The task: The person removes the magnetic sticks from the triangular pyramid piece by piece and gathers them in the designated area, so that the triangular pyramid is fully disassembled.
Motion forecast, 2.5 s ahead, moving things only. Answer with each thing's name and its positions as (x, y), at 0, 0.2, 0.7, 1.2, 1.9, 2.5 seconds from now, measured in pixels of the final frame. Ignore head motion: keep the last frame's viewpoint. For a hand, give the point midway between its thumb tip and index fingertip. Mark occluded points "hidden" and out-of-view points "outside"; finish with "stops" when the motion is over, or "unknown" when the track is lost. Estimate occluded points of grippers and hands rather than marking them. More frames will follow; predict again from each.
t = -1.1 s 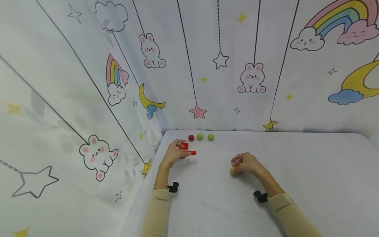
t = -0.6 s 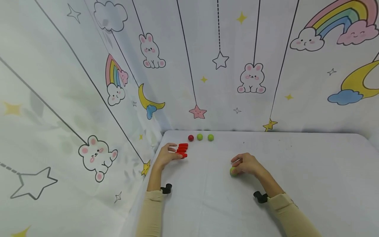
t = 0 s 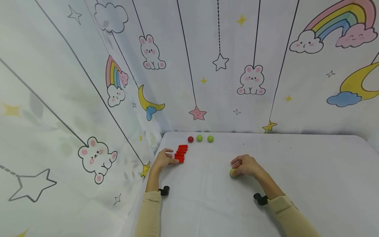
green magnetic ball: (233, 172) (233, 173) (233, 172) (231, 170) (224, 149) (219, 140)
left hand: (176, 156) (176, 156) (175, 155) (175, 154) (182, 147) (194, 152)
right hand: (233, 170) (233, 170) (233, 170) (230, 169) (224, 147) (220, 139)

